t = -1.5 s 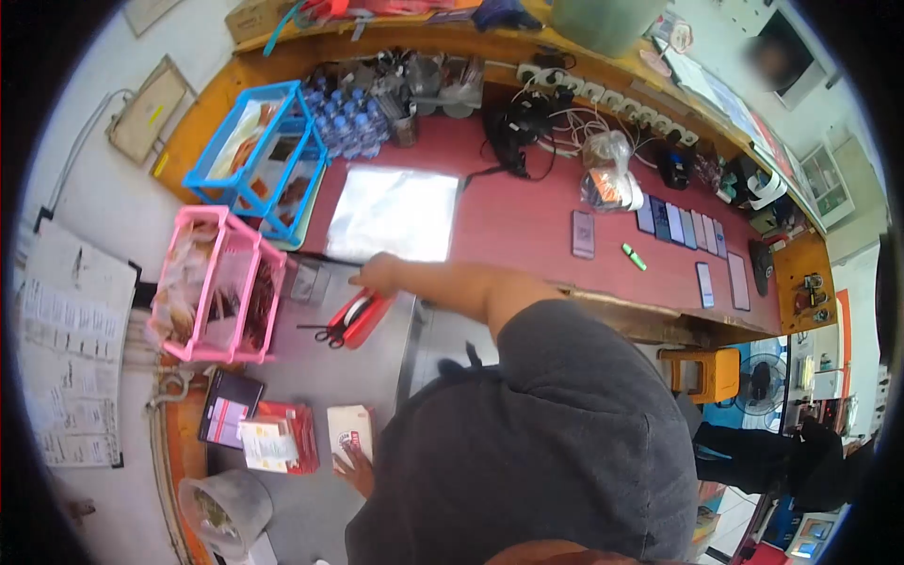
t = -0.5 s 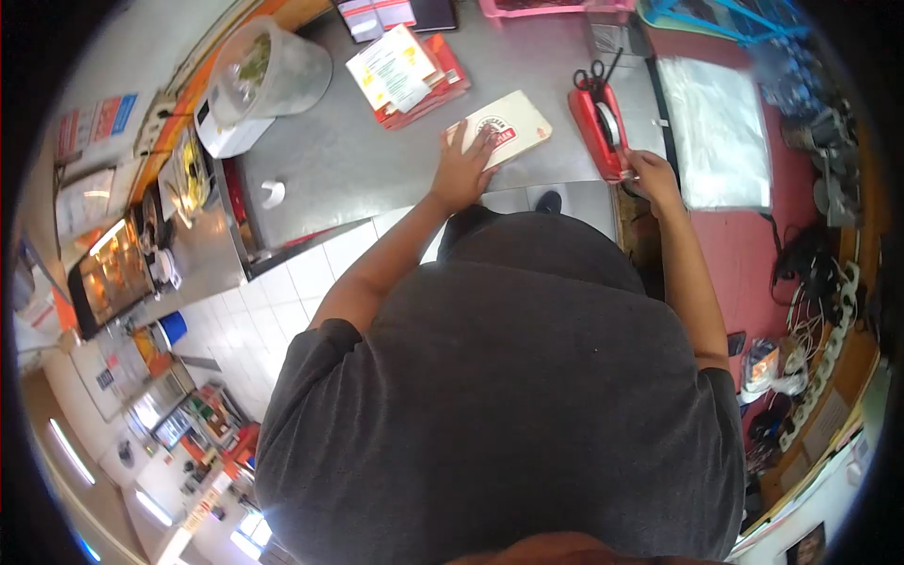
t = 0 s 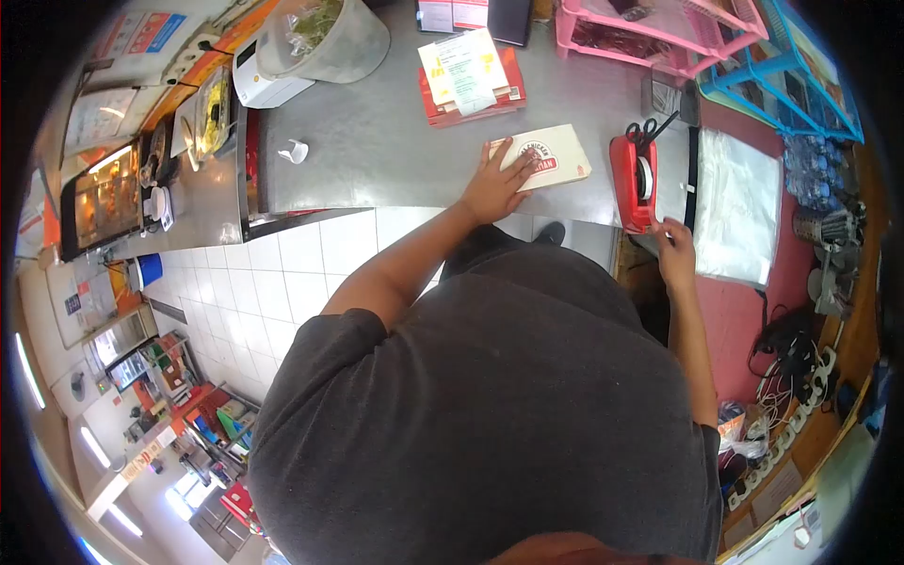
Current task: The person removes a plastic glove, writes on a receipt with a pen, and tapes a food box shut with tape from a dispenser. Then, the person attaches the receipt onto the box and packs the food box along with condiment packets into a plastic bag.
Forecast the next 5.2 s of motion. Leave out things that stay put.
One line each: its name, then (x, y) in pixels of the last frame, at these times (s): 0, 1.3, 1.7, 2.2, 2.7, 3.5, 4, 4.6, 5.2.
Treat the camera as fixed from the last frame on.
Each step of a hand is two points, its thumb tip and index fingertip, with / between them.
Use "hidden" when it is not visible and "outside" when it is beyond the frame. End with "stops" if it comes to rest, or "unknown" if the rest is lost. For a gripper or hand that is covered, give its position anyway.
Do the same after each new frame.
cream food box with red logo: (542, 157) (539, 156) (535, 157) (526, 153) (526, 141) (526, 141) (506, 136) (405, 165) (353, 162)
small curled white receipt: (294, 151) (294, 151) (294, 151) (294, 151) (293, 154) (401, 135) (319, 149) (330, 149) (370, 163)
left hand: (527, 194)/(537, 163) (528, 193)/(544, 172) (526, 193)/(540, 176) (487, 187)/(512, 173) (292, 163)/(275, 158) (382, 126)/(379, 130) (295, 151)/(299, 150) (298, 167)/(313, 142) (339, 156)/(359, 113)
right hand: (656, 226)/(659, 227) (544, 184)/(544, 197) (541, 188)/(544, 194) (536, 184)/(541, 194) (536, 187)/(543, 197) (446, 156)/(434, 135) (498, 140)/(552, 119) (415, 165)/(445, 139) (356, 179)/(365, 173)

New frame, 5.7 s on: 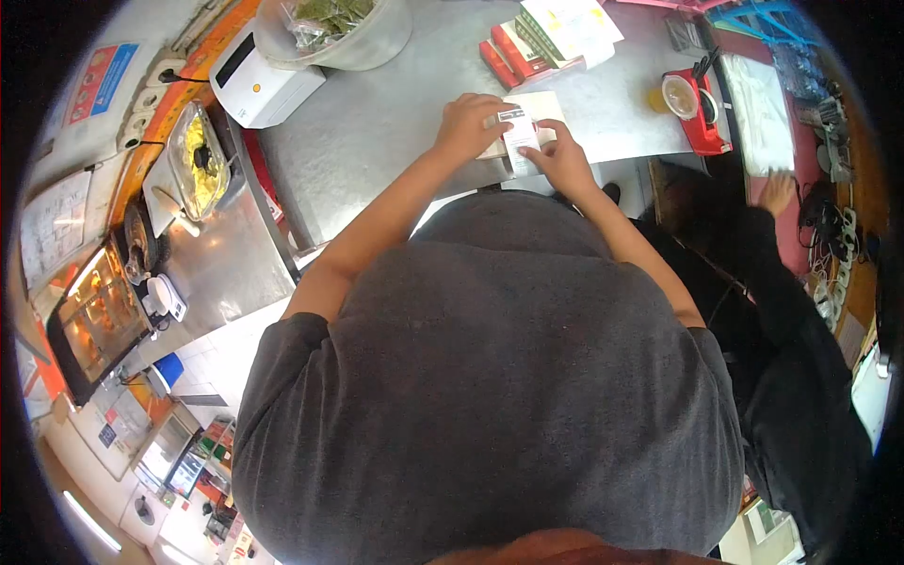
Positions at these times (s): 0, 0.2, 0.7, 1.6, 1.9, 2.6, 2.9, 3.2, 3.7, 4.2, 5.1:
small curled white receipt: (520, 140) (517, 137) (522, 131) (523, 128) (523, 127) (520, 125) (518, 124) (519, 124) (520, 124) (526, 120) (534, 123)
left hand: (509, 126)/(514, 106) (510, 137)/(512, 117) (525, 157)/(516, 108) stops
right hand: (523, 151)/(537, 128) (529, 163)/(533, 129) (561, 148)/(568, 127) (560, 132)/(568, 112) (630, 83)/(626, 88) outside outside outside outside (730, 123)/(731, 129) (728, 165)/(722, 170)

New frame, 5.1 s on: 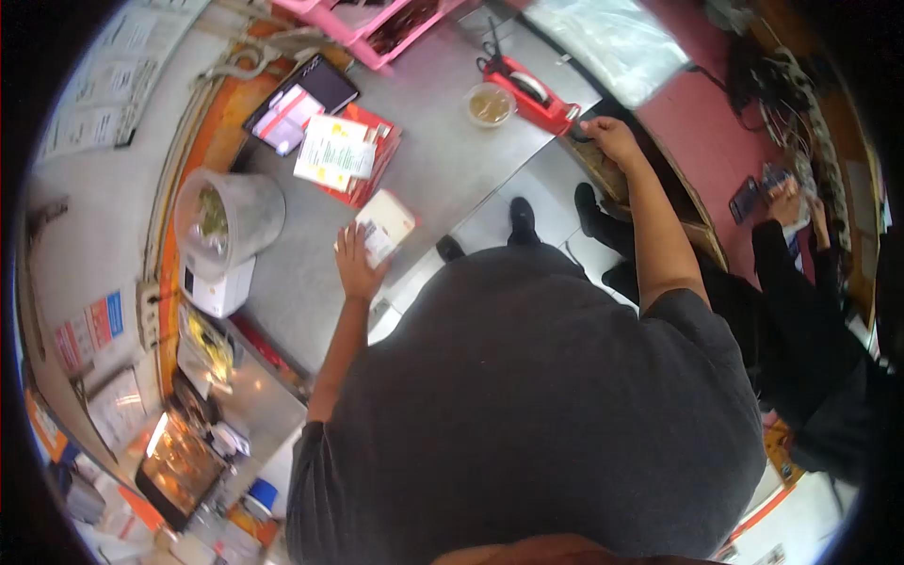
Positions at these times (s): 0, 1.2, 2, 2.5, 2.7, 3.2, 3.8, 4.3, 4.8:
cream food box with red logo: (379, 227) (383, 225) (382, 225) (389, 221) (393, 218) (394, 210) (396, 204) (387, 203) (387, 203)
small curled white receipt: (374, 236) (352, 254) (348, 259) (371, 243) (379, 237) (400, 206) (413, 186) (428, 166) (428, 166)
left hand: (390, 256)/(362, 225) (380, 262)/(348, 237) (368, 268)/(343, 243) (383, 264)/(342, 245) (390, 259)/(351, 237) (416, 225)/(383, 202) (473, 149)/(455, 121) (489, 116)/(475, 92) (508, 72)/(498, 53)
right hand: (584, 128)/(586, 136) (381, 230)/(403, 202) (396, 257)/(401, 247) (401, 230)/(400, 194) (412, 228)/(405, 193) (619, 22)/(610, 17) (616, 12)/(615, 13) (622, 18)/(621, 11) outside

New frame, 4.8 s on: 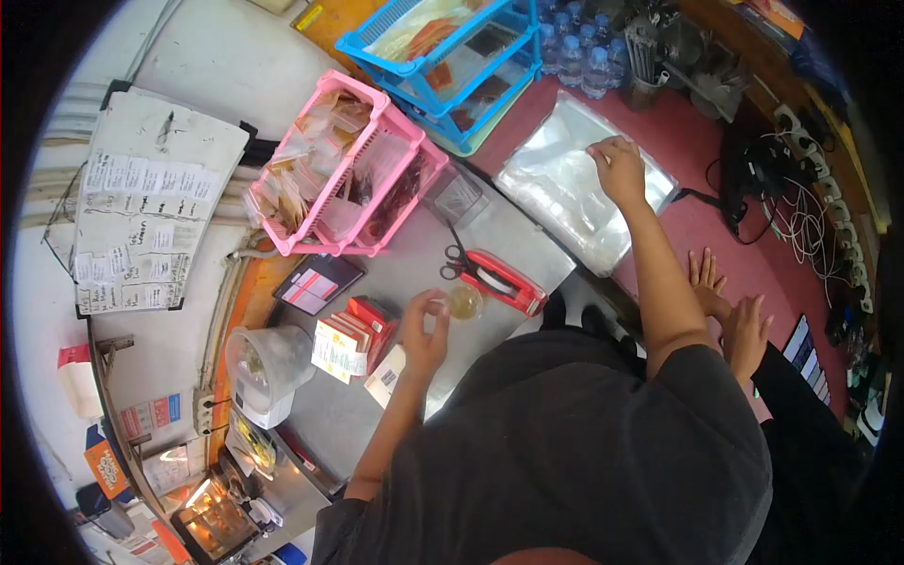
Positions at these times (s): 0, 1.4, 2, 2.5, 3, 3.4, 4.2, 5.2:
clear plastic bag: (586, 181) (567, 157) (567, 180) (566, 162) (448, 193) (405, 286) (485, 244) (480, 234)
crumpled clear plastic bag: hidden hidden hidden hidden hidden hidden (762, 95) (720, 74)
left hand: (447, 310)/(437, 293) (589, 187)/(572, 177) (561, 183)/(560, 172) (561, 125)/(551, 133) (381, 189)/(390, 175) (362, 325)/(369, 316) (475, 235)/(490, 223) (411, 227)/(418, 224)
right hand: (593, 151)/(594, 150) (572, 99)/(576, 97) (578, 167)/(576, 156) (575, 182)/(590, 157) (551, 149)/(511, 132) (437, 244)/(441, 237) (498, 220)/(513, 221) (722, 83)/(727, 85)

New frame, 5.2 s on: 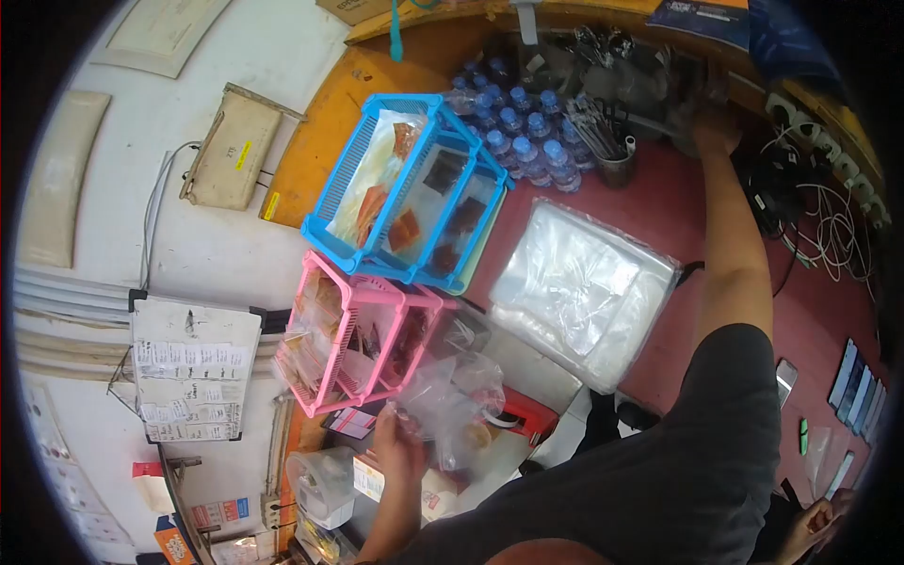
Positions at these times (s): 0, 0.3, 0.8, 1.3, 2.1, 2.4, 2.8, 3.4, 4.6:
clear plastic bag: (452, 403) (459, 406) (456, 408) (437, 519) outside outside outside (414, 454) (363, 514)
crumpled clear plastic bag: (689, 106) (697, 111) (707, 122) (744, 207) outside outside (560, 460) (665, 183) hidden
left hand: (387, 410)/(394, 405) (399, 415)/(407, 409) (398, 430)/(406, 429) (378, 521)/(387, 518) outside outside (322, 560)/(335, 549) (325, 436)/(342, 424) (373, 542)/(360, 556)
right hand: (697, 112)/(704, 110) (725, 118)/(729, 110) (732, 112)/(729, 103) (839, 224)/(812, 183) outside outside (602, 411)/(607, 396) (666, 192)/(677, 176) (391, 538)/(374, 523)

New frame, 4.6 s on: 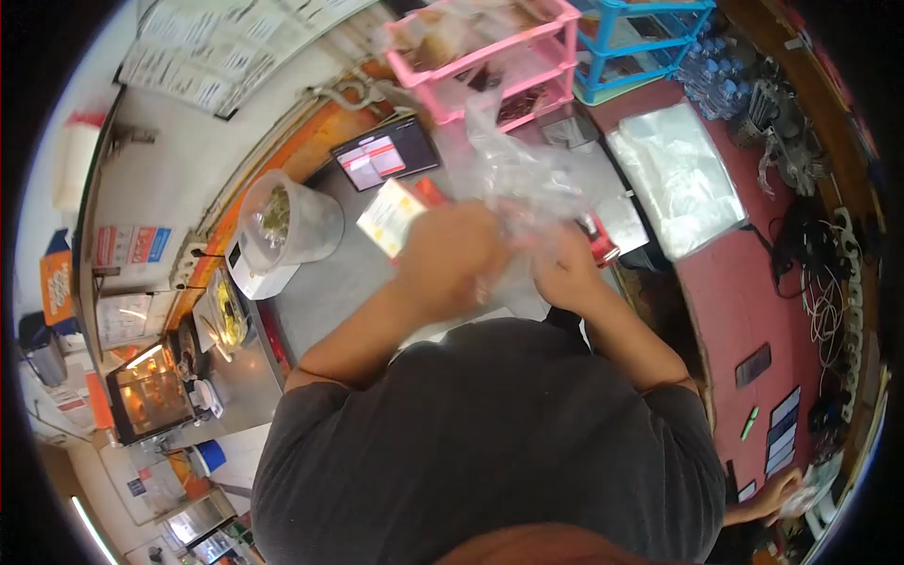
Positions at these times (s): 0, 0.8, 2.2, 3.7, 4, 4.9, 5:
cream food box with red logo: (429, 284) (429, 284) (429, 284) (429, 284) (429, 284) (382, 303) (376, 301)
small curled white receipt: hidden (441, 293) (441, 293) (441, 293) (438, 290) (395, 319) (390, 319)
clear plastic bag: (520, 191) (345, 370) (279, 393) (307, 335) (302, 331) (290, 343) (282, 350)
left hand: (504, 246)/(486, 259) (304, 393)/(291, 390) (276, 373)/(274, 371) (311, 356)/(320, 354) (306, 347)/(314, 349) (278, 355)/(279, 349) (267, 360)/(268, 354)
right hand: (506, 261)/(490, 227) (347, 354)/(353, 344) (254, 390)/(241, 364) (454, 281)/(473, 273) (434, 288)/(451, 282) (379, 328)/(414, 311) (390, 315)/(405, 305)

